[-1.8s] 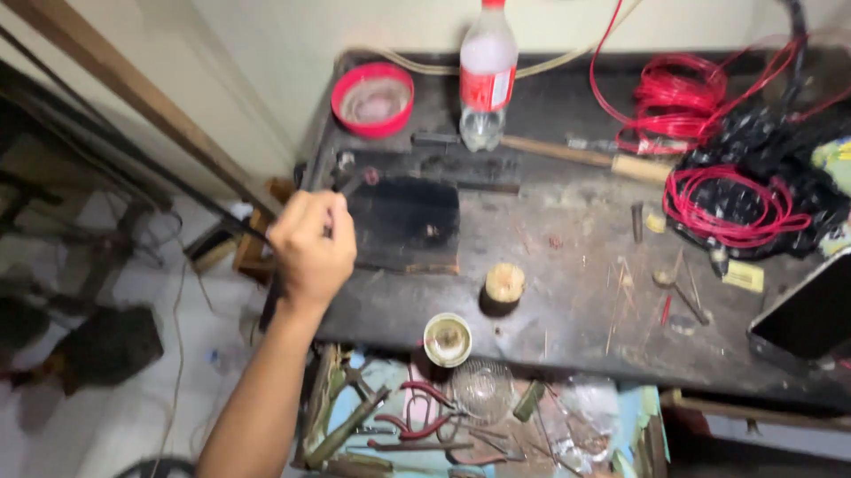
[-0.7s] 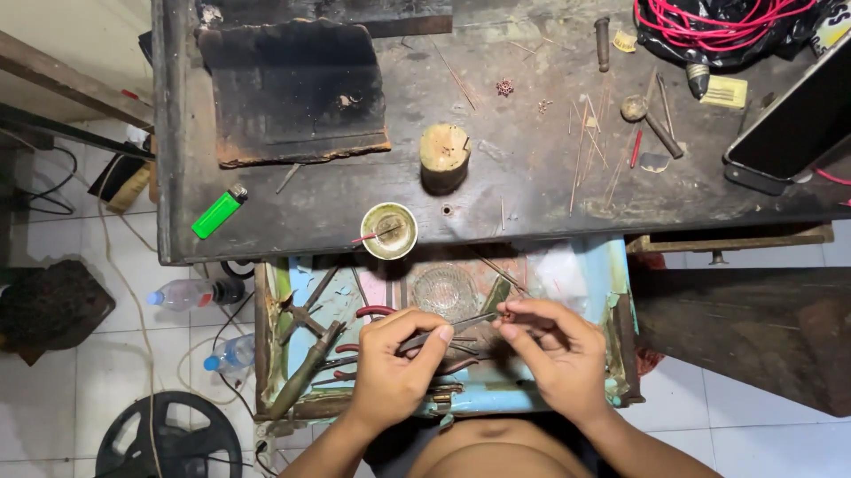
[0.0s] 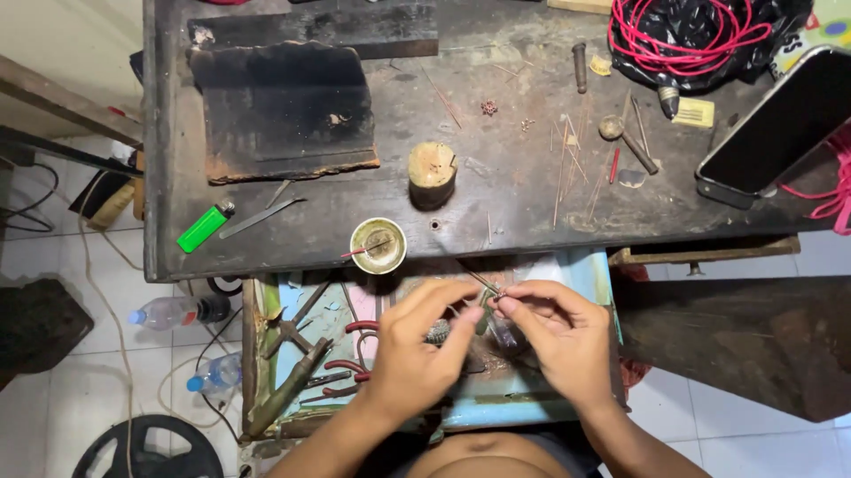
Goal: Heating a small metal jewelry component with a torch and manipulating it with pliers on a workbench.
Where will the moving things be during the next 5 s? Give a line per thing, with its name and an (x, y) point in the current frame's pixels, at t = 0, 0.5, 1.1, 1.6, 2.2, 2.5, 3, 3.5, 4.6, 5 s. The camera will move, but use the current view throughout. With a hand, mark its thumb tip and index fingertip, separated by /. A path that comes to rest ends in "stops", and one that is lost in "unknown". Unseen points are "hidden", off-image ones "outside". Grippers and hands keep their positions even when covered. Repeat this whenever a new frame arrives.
small copper ring component: (499, 297) (511, 292) (524, 294) (507, 310) (474, 297) (479, 293) (494, 259) (507, 228) stops
small clear plastic bag: (505, 329) (505, 329) (505, 329) (505, 329) (505, 329) (505, 329) (505, 329) (505, 329) (540, 333) (499, 320)
left hand: (476, 309)/(480, 290) (504, 298)/(508, 293) (519, 298)/(523, 294) (503, 310)/(508, 301) (476, 301)/(484, 274) (476, 296)/(479, 289) (518, 239)/(512, 234) (484, 321)/(476, 306) (536, 320)/(537, 319) (489, 312)/(504, 305)
right hand: (505, 305)/(507, 291) (519, 299)/(522, 290) (527, 301)/(532, 294) (518, 311)/(508, 307) (541, 299)/(533, 289) (557, 290)/(548, 283) (564, 280)/(559, 272) (572, 286)/(572, 271) (557, 340)/(552, 336) (512, 319)/(506, 316)

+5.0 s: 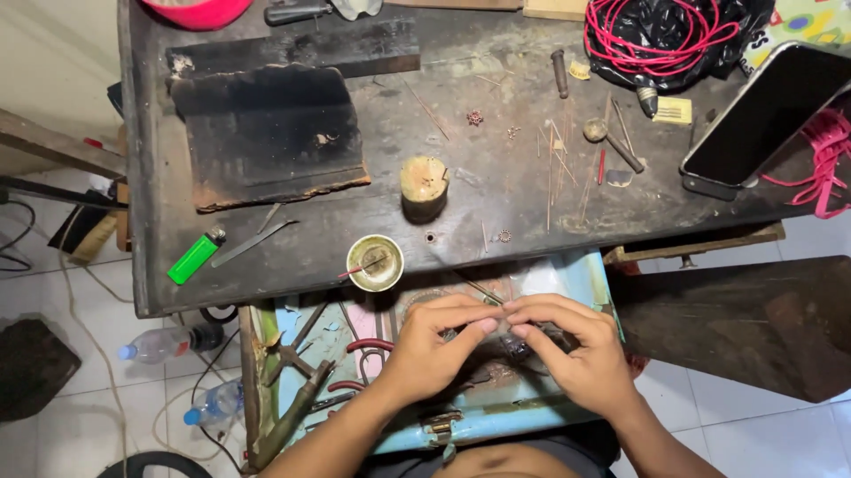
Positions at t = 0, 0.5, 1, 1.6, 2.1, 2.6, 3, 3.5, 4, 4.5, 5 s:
small clear plastic bag: (503, 328) (495, 323) (490, 339) (484, 338) (479, 346) (478, 336) (484, 336) (503, 340) (521, 293) stops
light blue tool drawer: (428, 361) (428, 361) (428, 361) (428, 361) (428, 361) (428, 361) (428, 361) (428, 361) (428, 361) (432, 352) (425, 324)
left hand: (493, 321)/(507, 313) (482, 320)/(489, 318) (495, 331)/(473, 328) (490, 327)/(481, 323) (486, 323)/(485, 314) (476, 312)/(482, 309) (480, 312)/(480, 316) (494, 333)/(496, 325) (423, 453)/(410, 438) (415, 441)/(405, 422) (419, 335)/(356, 269)
right hand: (517, 326)/(510, 324) (510, 319)/(505, 317) (502, 324)/(497, 319) (498, 329)/(490, 315) (503, 328)/(496, 308) (502, 319)/(497, 308) (500, 326)/(498, 321) (520, 328)/(517, 332) (487, 260)/(489, 218) (483, 267)/(475, 245) (540, 308)/(531, 299)

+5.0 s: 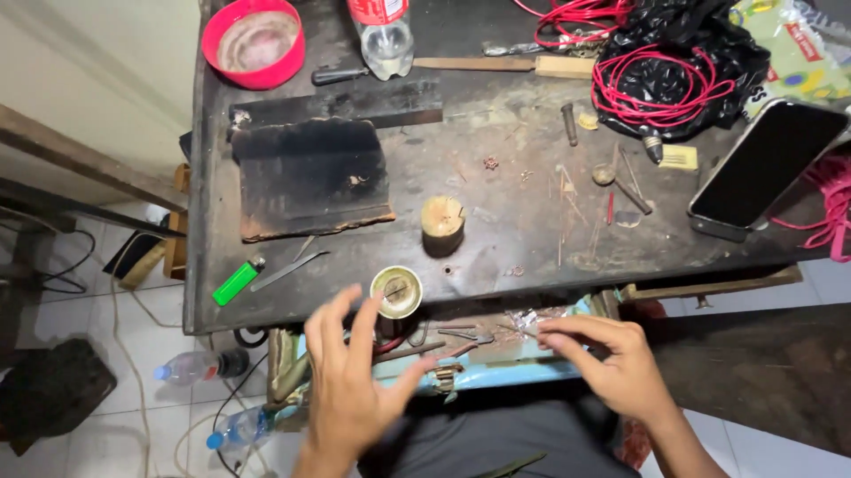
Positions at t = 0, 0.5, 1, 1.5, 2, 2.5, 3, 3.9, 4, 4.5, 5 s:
small round flux cup: (396, 291) (389, 286) (421, 132) (480, 121) (473, 121) stops
thin red-handled applicator: (390, 293) (382, 287) (415, 133) (440, 126) (463, 120) stops
copper filigree flower piece: (491, 163) (491, 163) (491, 163) (491, 163) (491, 163) (492, 162) (457, 298) (478, 320) stops
left hand: (433, 359)/(378, 294) (403, 314)/(376, 266) (432, 167)/(412, 121) (485, 155)/(471, 104) (385, 234)/(379, 215) (419, 366)/(423, 359) (447, 310)/(442, 292) (467, 323)/(466, 307) stops
right hand: (550, 339)/(540, 330) (573, 340)/(570, 326) (567, 337)/(569, 328) (572, 334)/(569, 312) (596, 289)/(581, 292) (498, 169)/(495, 160) (470, 304)/(458, 291) (493, 332)/(493, 311) (494, 332)/(493, 314) (501, 332)/(494, 317) (500, 327)/(494, 315)

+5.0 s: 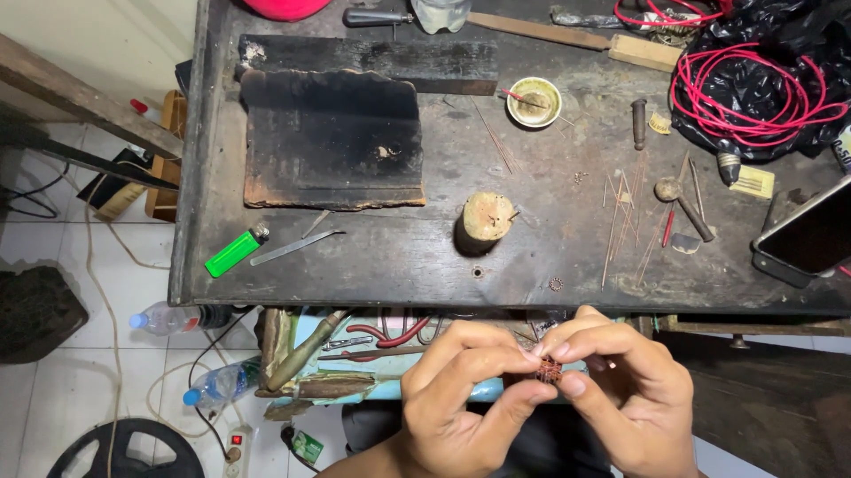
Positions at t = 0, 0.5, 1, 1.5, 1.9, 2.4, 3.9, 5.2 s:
red-handled pliers: (390, 333) (390, 333) (390, 333) (390, 333) (390, 333) (390, 333) (366, 331) (514, 360)
copper filigree flower piece: (548, 368) (548, 361) (549, 357) (547, 355) (546, 356) (546, 278) (552, 257) (545, 267)
light blue tool drawer: (444, 355) (444, 355) (444, 355) (444, 355) (444, 355) (455, 355) (461, 372) (461, 372)
left hand: (544, 382)/(532, 359) (551, 381)/(534, 360) (551, 370)/(533, 358) (546, 366)/(537, 361) (546, 368)/(535, 359) (464, 361)/(449, 333) (377, 371)/(393, 363) (511, 346)/(548, 353)
right hand: (565, 375)/(559, 359) (572, 372)/(563, 354) (565, 365)/(562, 354) (560, 366)/(564, 358) (560, 364)/(562, 358) (556, 285)/(549, 257) (548, 272)/(579, 237) (540, 284)/(562, 261)

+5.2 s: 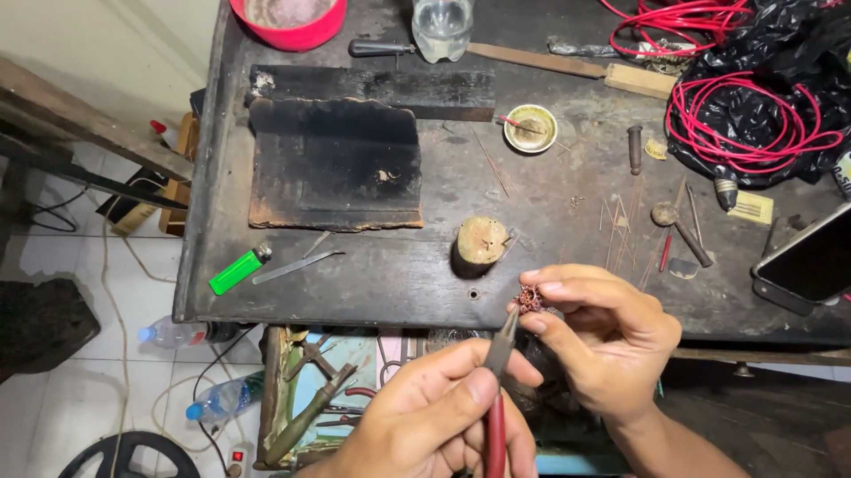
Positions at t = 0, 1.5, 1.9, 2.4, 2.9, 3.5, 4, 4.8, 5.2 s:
red-handled pliers: (497, 392) (501, 396) (503, 397) (507, 395) (447, 351) (441, 349) (399, 287) (355, 283) (355, 283)
copper filigree flower piece: (528, 299) (533, 299) (534, 299) (538, 302) (534, 330) (533, 331) (542, 333) (543, 318) (559, 329)
left hand: (492, 379)/(531, 385) (500, 368)/(527, 386) (502, 369)/(527, 386) (506, 376)/(533, 391) (512, 346)/(498, 311) (501, 340)/(498, 319) (415, 298)/(407, 269) (423, 220)/(428, 204) (530, 193)/(526, 100)
right hand: (525, 315)/(545, 293) (528, 313)/(545, 294) (532, 312)/(547, 294) (537, 318)/(552, 300) (553, 341)/(546, 318) (550, 348)/(552, 318) (549, 351)/(564, 316) (539, 337)/(560, 318) (568, 350)/(576, 312)

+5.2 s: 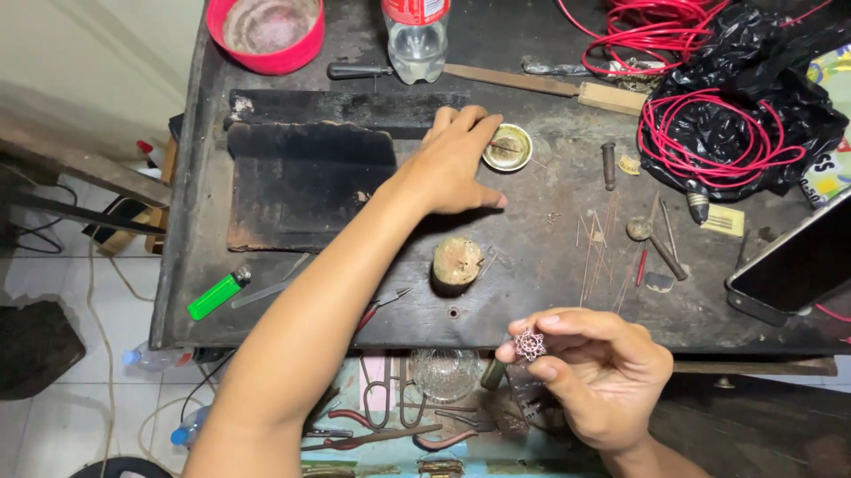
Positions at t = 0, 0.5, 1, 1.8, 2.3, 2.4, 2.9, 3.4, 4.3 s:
small round flux cup: (507, 147) (511, 147) (514, 146) (402, 296) (419, 318) stops
thin red-handled applicator: (504, 146) (504, 146) (504, 146) (504, 146) (504, 146) (504, 146) (504, 146) (409, 327) (407, 323)
copper filigree flower piece: (529, 345) (542, 336) (545, 338) (548, 350) (538, 357) (533, 355) (516, 357) (516, 348) (481, 324)
left hand: (506, 208)/(500, 118) (514, 190)/(501, 142) (522, 173)/(500, 132) (423, 318)/(388, 269) (450, 341)/(399, 281) (415, 341)/(383, 296) (371, 337)/(368, 308) (391, 345)/(393, 332) (385, 329)/(385, 331)
right hand: (537, 366)/(546, 328) (560, 346)/(556, 312) (566, 345)/(557, 316) (569, 353)/(551, 322) (559, 363)/(544, 332) (555, 364)/(542, 333) (536, 367)/(532, 337) (534, 361)/(532, 329) (487, 339)/(493, 319)

